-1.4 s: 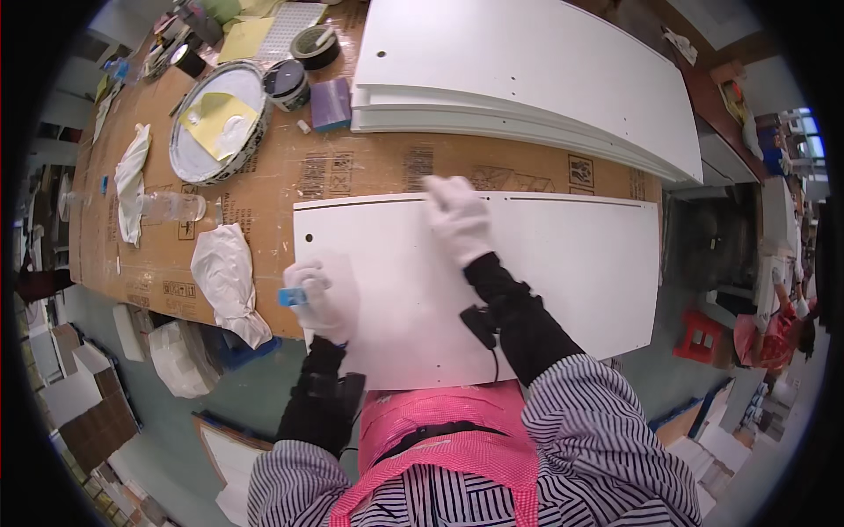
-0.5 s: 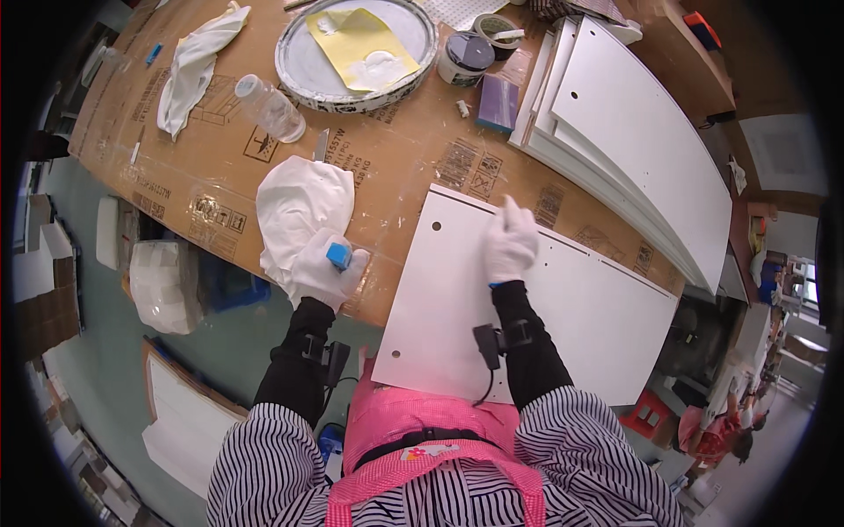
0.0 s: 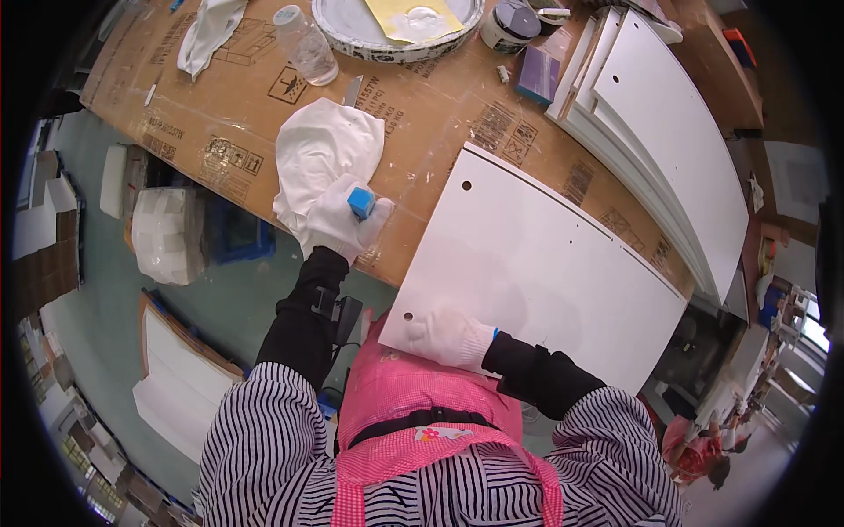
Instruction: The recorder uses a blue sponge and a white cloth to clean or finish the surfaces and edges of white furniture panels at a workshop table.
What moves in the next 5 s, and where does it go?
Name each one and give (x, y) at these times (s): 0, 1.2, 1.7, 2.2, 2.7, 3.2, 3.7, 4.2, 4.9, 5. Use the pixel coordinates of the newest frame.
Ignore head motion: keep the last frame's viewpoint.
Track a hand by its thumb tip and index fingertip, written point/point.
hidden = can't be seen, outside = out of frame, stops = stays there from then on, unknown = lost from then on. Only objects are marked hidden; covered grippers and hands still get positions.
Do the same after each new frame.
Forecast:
blue sponge block: (360, 202) (330, 183) (327, 177) (325, 173) (339, 174) (337, 177) (345, 182) stops
left hand: (382, 198)/(366, 200) (353, 181)/(340, 187) (356, 178)/(348, 180) (352, 176)/(345, 178) (367, 177)/(355, 184) (362, 180)/(353, 186) (375, 184)/(357, 186) stops
right hand: (422, 323)/(402, 315) (495, 357)/(489, 344) (453, 382)/(441, 381) (491, 372)/(488, 361) (427, 354)/(419, 344) (443, 341)/(430, 325) (441, 337)/(429, 321) (469, 325)/(460, 310) (449, 280)/(440, 268) (429, 318)/(406, 310)

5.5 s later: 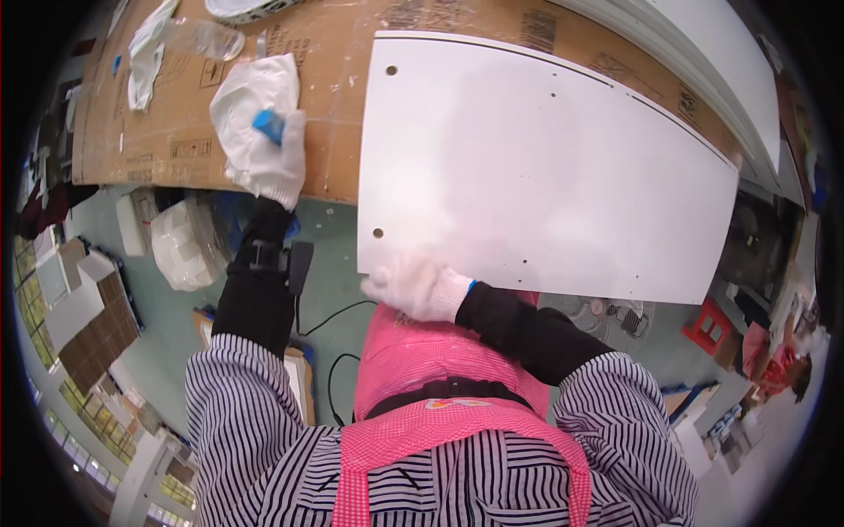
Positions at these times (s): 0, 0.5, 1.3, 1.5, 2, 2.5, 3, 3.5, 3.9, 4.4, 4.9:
white furniture panel with drilled holes: (547, 174) (570, 179) (641, 121) (674, 93) (678, 14) (686, 13) outside outside stops
blue sponge block: (268, 125) (297, 231) (296, 64) (303, 18) outside outside outside (478, 123) (337, 67) (453, 15) (640, 28)
scraper blade with black taped handle: hidden hidden (729, 277) (769, 246) (788, 136) (777, 171) (758, 177) (556, 100) (440, 0) stops
left hand: (293, 117)/(293, 126) (319, 220)/(334, 224) (280, 73)/(273, 71) (346, 12)/(328, 15) outside outside outside (508, 111)/(501, 130) (352, 64)/(350, 77) (467, 25)/(455, 47) (370, 2)/outside
right hand: (390, 292)/(377, 287) (682, 286)/(684, 285) (721, 280)/(708, 278) (759, 250)/(747, 249) (785, 137)/(775, 144) (772, 168)/(759, 165) (751, 178)/(743, 165) (564, 113)/(556, 109) (529, 87)/(513, 78) (533, 79)/(530, 57) (655, 32)/(640, 22)

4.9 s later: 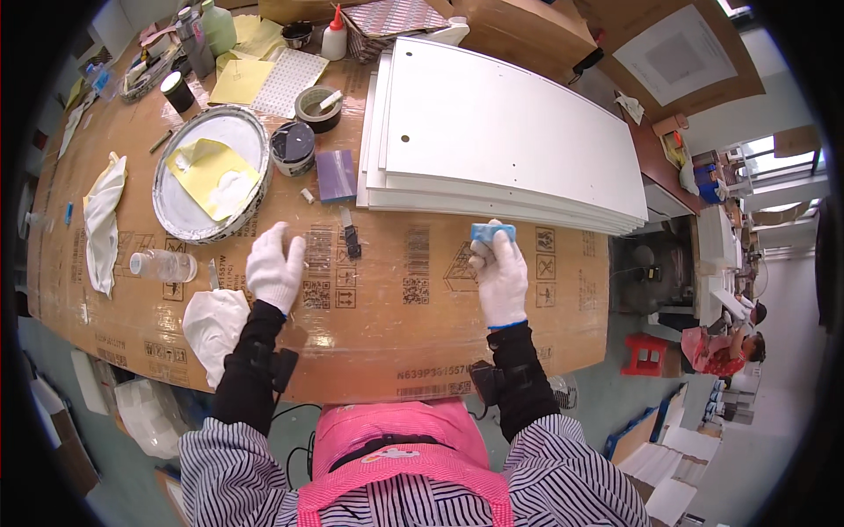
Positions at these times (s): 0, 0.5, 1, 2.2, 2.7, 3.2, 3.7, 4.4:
blue sponge block: (492, 233) (524, 214) (513, 211) (523, 205) (513, 202) (513, 200) (500, 198) (466, 191)
right hand: (503, 234)/(493, 225) (537, 216)/(523, 205) (503, 213)/(512, 199) (509, 201)/(527, 193) (500, 201)/(514, 192) (495, 197)/(512, 190) (482, 195)/(504, 187) (444, 194)/(461, 180)

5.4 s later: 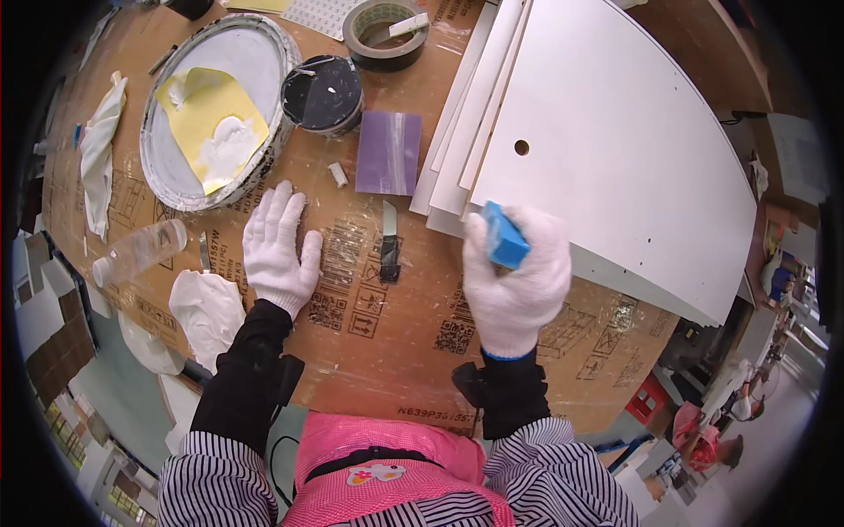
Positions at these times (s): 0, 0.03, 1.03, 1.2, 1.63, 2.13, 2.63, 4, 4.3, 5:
blue sponge block: (502, 235) (514, 238) (480, 241) (546, 252) (521, 242) (573, 283) (520, 320) (233, 182) (217, 196) (217, 196)
right hand: (468, 216)/(497, 210) (480, 219)/(509, 214) (460, 230)/(494, 218) (514, 236)/(548, 230) (487, 222)/(522, 214) (545, 275)/(569, 261) (495, 287)/(525, 279) (246, 195)/(274, 146) (485, 290)/(487, 269) (670, 517)/(676, 506)

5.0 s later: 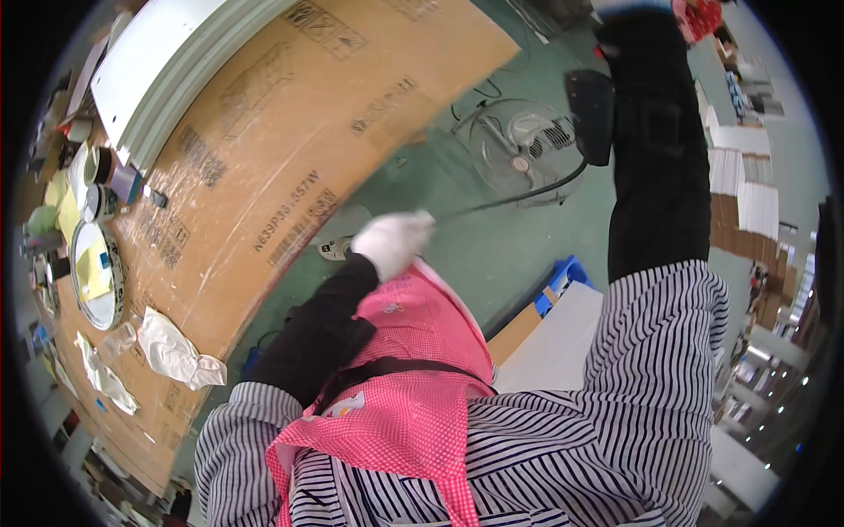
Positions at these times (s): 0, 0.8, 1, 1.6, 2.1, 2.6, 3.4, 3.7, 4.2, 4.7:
left hand: (440, 233)/(441, 234) (559, 366)/(563, 338) (525, 421)/(529, 383) (542, 439)/(551, 397) (446, 456)/(452, 439) (473, 463)/(477, 452) (520, 464)/(523, 456) (540, 456)/(541, 450) (585, 433)/(575, 432) (603, 299)/(596, 296)
right hand: outside (492, 375)/(494, 379) (511, 438)/(504, 436) (464, 427)/(460, 421) (451, 448)/(445, 439) (478, 468)/(478, 459) (519, 471)/(512, 464) (560, 453)/(552, 445) (578, 472)/(570, 463) (586, 455)/(577, 449)

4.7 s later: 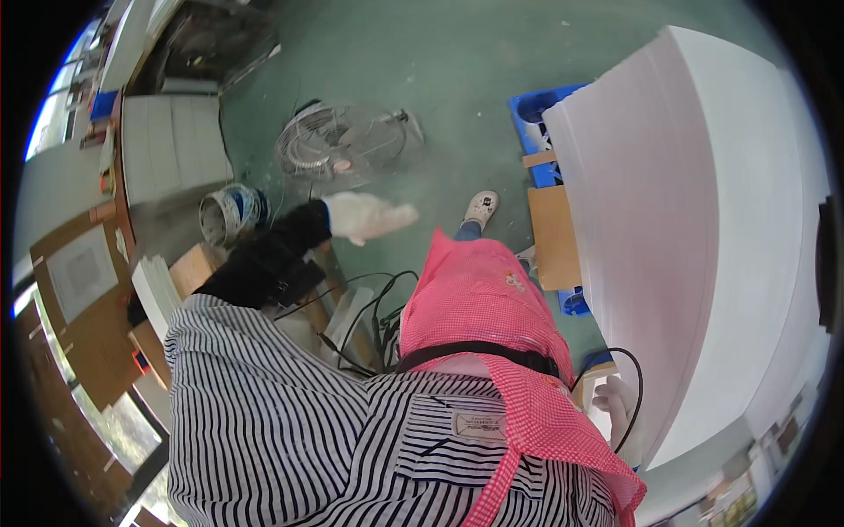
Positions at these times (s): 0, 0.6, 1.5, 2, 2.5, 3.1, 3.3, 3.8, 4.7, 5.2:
left hand: (389, 235)/(407, 221) (365, 345)/(371, 325) (233, 91)/(241, 92) outside (444, 252)/(437, 246) (454, 298)/(446, 288) (467, 289)/(461, 281) (479, 259)/(469, 253) (499, 270)/(488, 261) (491, 268)/(489, 271)
right hand: (618, 398)/(615, 381) (604, 380)/(602, 369) (612, 350)/(613, 337) (430, 223)/(425, 180) (468, 313)/(480, 302) (456, 308)/(473, 302) (467, 295)/(481, 286) (487, 285)/(492, 273) (490, 280)/(490, 278) (502, 289)/(509, 270)

